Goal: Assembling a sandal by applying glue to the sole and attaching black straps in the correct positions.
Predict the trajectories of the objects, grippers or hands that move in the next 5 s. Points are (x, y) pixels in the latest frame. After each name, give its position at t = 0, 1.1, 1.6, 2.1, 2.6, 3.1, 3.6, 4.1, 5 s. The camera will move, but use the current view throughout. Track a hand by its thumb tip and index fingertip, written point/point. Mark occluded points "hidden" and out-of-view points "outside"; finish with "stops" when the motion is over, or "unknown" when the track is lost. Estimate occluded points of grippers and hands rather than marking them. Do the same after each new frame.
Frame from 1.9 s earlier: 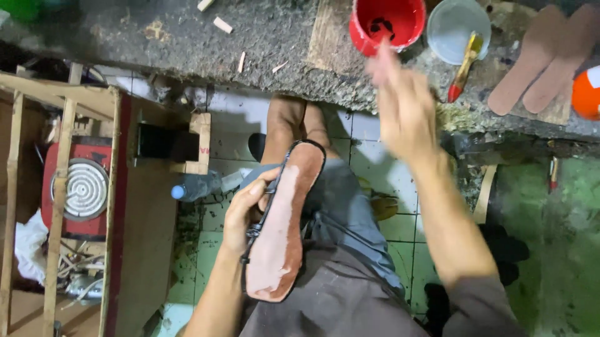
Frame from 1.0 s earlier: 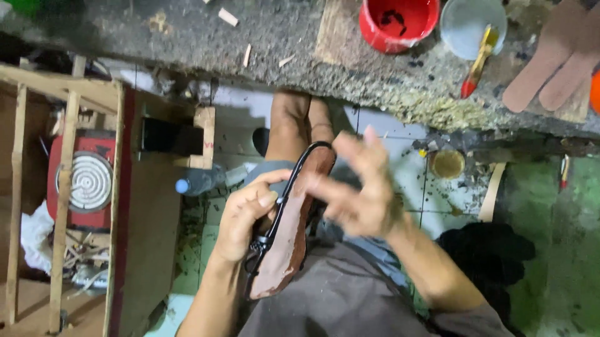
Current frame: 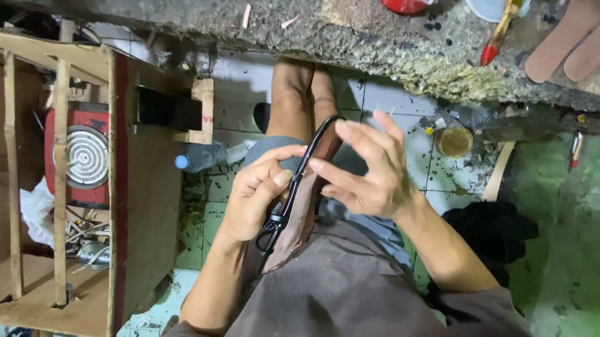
sandal with brown sole and black straps: (301, 197) (307, 183) (308, 193) (275, 177) (301, 167) (304, 177) (308, 180) (290, 176) (301, 175)
left hand: (286, 172)/(279, 199) (297, 169)/(284, 193) (299, 163)/(296, 193) (255, 144)/(277, 147) (273, 149)/(274, 163) (279, 156)/(287, 168) (288, 161)/(298, 170) (263, 150)/(264, 170) (278, 148)/(290, 156)
right hand: (318, 197)/(308, 168) (335, 190)/(310, 171) (317, 205)/(322, 156) outside (325, 175)/(310, 133) (329, 206)/(305, 168) (328, 195)/(311, 160) (366, 100)/(350, 79) (323, 209)/(300, 171)

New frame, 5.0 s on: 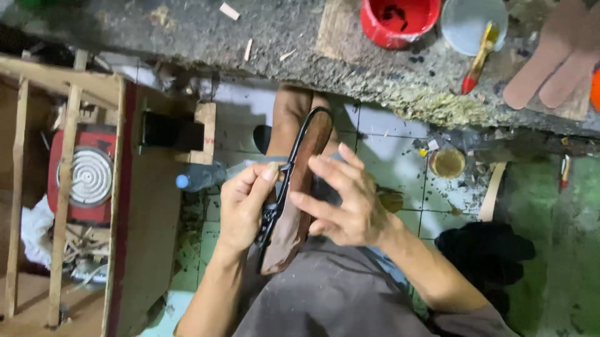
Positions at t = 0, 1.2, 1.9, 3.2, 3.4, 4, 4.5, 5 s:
sandal with brown sole and black straps: (294, 192) (304, 186) (303, 176) (305, 194) (302, 195) (306, 198) (297, 190) (312, 155)
left hand: (272, 167)/(284, 174) (285, 173)/(295, 181) (292, 175)/(296, 175) (282, 172)/(292, 186) (276, 175)/(287, 186) (290, 183)/(299, 192) (274, 171)/(285, 179) (258, 161)/(253, 149)
right hand: (315, 224)/(293, 188) (311, 240)/(296, 209) (316, 221)/(300, 202) (314, 236)/(298, 203) (321, 224)/(305, 191) (327, 221)/(309, 186) (341, 191)/(353, 160) (335, 170)/(338, 169)

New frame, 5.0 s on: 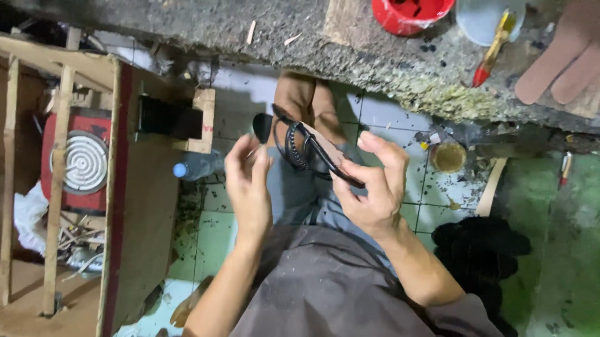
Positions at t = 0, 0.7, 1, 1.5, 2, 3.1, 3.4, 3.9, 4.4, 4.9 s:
sandal with brown sole and black straps: (317, 150) (276, 167) (281, 151) (301, 152) (308, 162) (318, 172) (313, 168) (312, 166) (309, 168) (315, 167)
left hand: (260, 154)/(255, 142) (241, 213)/(256, 182) (261, 199)/(253, 177) (280, 193)/(273, 175) (280, 197)/(279, 186) (287, 199)/(278, 191) (282, 193)/(268, 189) (282, 194)/(284, 197) (280, 188)/(286, 191) (288, 188)/(295, 193)
right hand: (340, 167)/(343, 165) (411, 8)/outside (440, 11)/(420, 0) (319, 204)/(300, 171) (311, 216)/(303, 177) (320, 229)/(308, 198) (328, 233)/(307, 201) (326, 215)/(308, 187) (324, 223)/(309, 192) (316, 228)/(306, 195)

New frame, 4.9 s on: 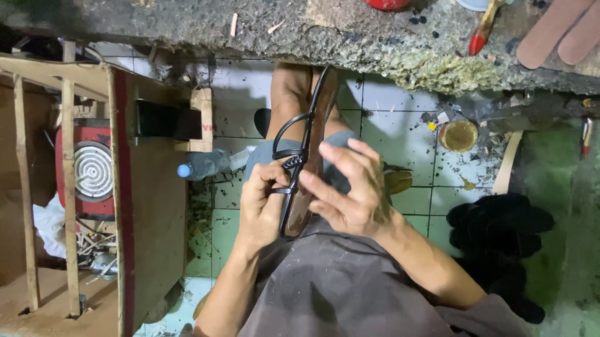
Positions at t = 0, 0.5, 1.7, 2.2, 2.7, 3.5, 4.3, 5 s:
sandal with brown sole and black straps: (305, 154) (307, 152) (312, 157) (306, 163) (299, 161) (299, 154) (276, 149) (295, 156)
left hand: (279, 177)/(286, 182) (287, 172)/(294, 181) (286, 181)/(293, 194) (276, 191)/(269, 191) (271, 190)/(266, 187) (272, 180)/(276, 192) (260, 166)/(252, 167) (274, 174)/(271, 180)
right hand: (310, 215)/(297, 183) (344, 201)/(314, 186) (317, 247)/(359, 182) (361, 95)/(393, 57) (303, 197)/(293, 164) (338, 112)/(370, 67) (400, 3)/(387, 5) (310, 206)/(284, 177)

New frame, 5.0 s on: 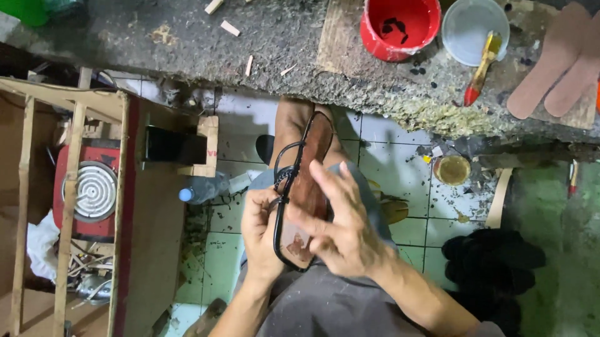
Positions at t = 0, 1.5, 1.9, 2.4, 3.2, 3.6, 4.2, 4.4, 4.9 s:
sandal with brown sole and black straps: (302, 190) (296, 202) (293, 193) (305, 187) (315, 202) (316, 197) (317, 198) (318, 203) (319, 210)
left hand: (281, 206)/(278, 213) (286, 211)/(273, 202) (277, 201)/(268, 196) (285, 196)/(286, 193) (294, 210)/(304, 208) (293, 203)/(304, 202) (298, 192)/(306, 190) (300, 190)/(309, 187) (312, 184)/(319, 183)
right hand: (317, 242)/(293, 212) (404, 47)/(385, 27) (431, 30)/(406, 29) (324, 236)/(302, 202) (330, 263)/(307, 233) (334, 234)/(312, 211) (326, 242)/(306, 209) (323, 253)/(299, 219) (328, 251)/(301, 205)

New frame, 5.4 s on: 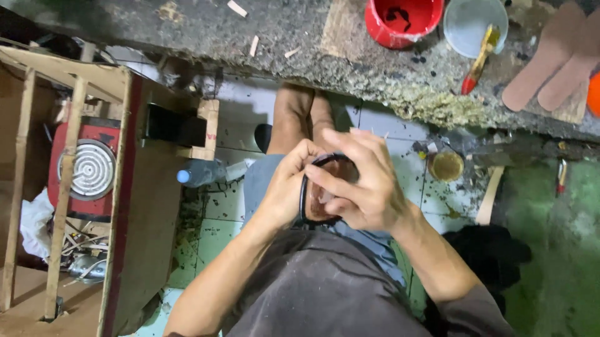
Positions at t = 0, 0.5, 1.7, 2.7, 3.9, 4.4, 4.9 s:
sandal with brown sole and black straps: (324, 190) (314, 184) (344, 213) (345, 217) (302, 182) (282, 169) (267, 159)
left hand: (319, 164)/(327, 161) (304, 154)/(314, 149) (331, 158)/(334, 155) (330, 159)/(329, 151) (295, 170)/(292, 152) (250, 161)/(254, 164) (224, 153)/(260, 147)
right hand: (325, 223)/(304, 185) (326, 196)/(318, 147) (327, 221)/(291, 183) (323, 223)/(290, 191) (296, 195)/(291, 171) (300, 213)/(293, 174) (366, 164)/(377, 129)

